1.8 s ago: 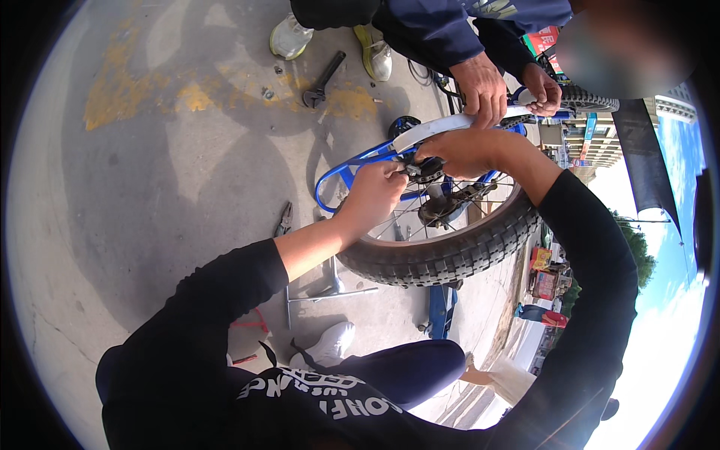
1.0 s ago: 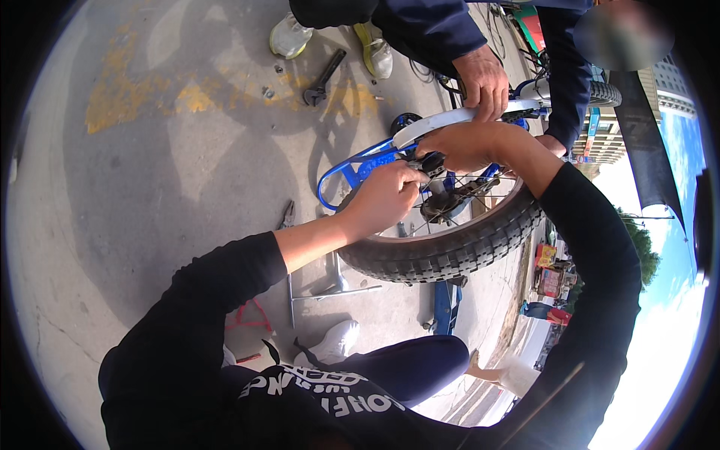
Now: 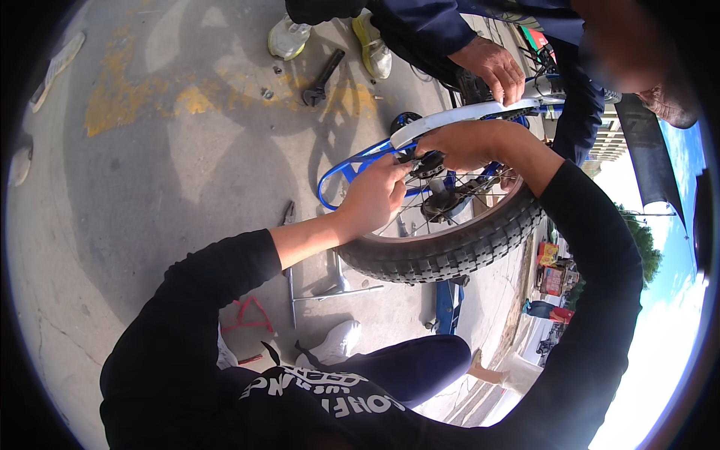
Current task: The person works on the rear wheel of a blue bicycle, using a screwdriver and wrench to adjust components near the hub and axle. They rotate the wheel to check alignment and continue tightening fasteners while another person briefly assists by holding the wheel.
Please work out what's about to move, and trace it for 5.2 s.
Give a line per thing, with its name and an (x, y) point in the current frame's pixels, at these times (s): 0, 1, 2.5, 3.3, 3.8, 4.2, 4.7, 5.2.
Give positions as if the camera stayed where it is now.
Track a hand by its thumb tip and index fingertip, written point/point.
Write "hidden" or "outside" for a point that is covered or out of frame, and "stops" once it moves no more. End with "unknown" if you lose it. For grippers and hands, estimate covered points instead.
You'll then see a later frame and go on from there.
left hand: (398, 178)/(412, 164) (420, 179)/(419, 165) (415, 163)/(411, 169) (418, 161)/(399, 172) (411, 158)/(401, 168) (409, 156)/(405, 164) (414, 156)/(405, 165) (398, 149)/(397, 158)
right hand: (455, 165)/(423, 158) (455, 165)/(425, 162) (562, 215)/(557, 200) (429, 237)/(433, 222) (423, 236)/(430, 222) (423, 237)/(428, 229) (422, 239)/(430, 218) (432, 239)/(433, 223)

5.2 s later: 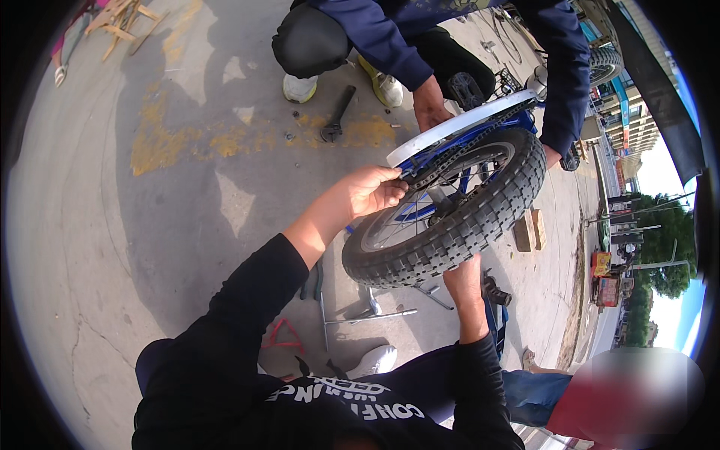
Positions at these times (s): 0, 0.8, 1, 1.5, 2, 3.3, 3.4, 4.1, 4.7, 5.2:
left hand: (400, 167)/(402, 176) (409, 172)/(412, 176) (410, 174)/(415, 178) (408, 175)/(415, 180) (411, 178)/(422, 181) (411, 183)/(418, 185) (411, 183)/(418, 184) (412, 182)/(415, 185) (416, 179)/(416, 186) (406, 171)/(402, 183)
right hand: (451, 252)/(450, 236) (455, 180)/(448, 191) (457, 193)/(457, 199) (456, 190)/(419, 176) (457, 190)/(426, 181) (455, 192)/(422, 176) (455, 192)/(422, 177) (451, 191)/(438, 189) (575, 215)/(556, 208) (459, 249)/(463, 237)

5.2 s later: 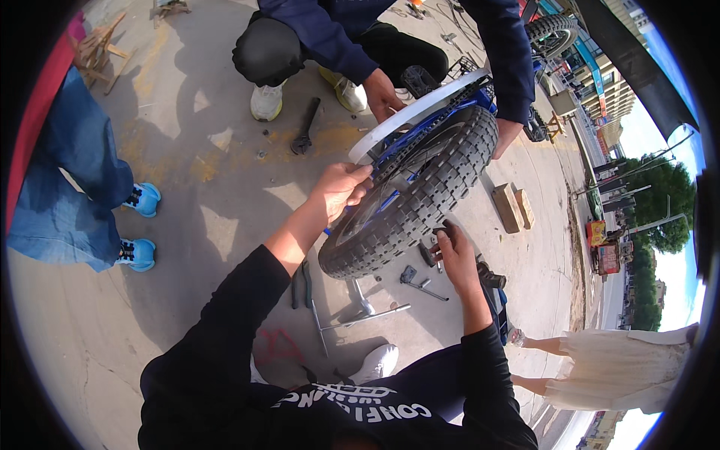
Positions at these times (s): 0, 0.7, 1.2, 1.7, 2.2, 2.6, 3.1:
left hand: (369, 166)/(368, 178) (372, 160)/(365, 158) (405, 158)/(367, 140) (403, 158)/(375, 143) (383, 155)/(375, 133) (371, 160)/(372, 140) (363, 161)/(380, 140)
right hand: (437, 234)/(440, 222) (413, 231)/(426, 219) (415, 232)/(414, 213) (417, 231)/(414, 218) (418, 232)/(418, 217) (419, 233)/(418, 214) (415, 233)/(416, 220)

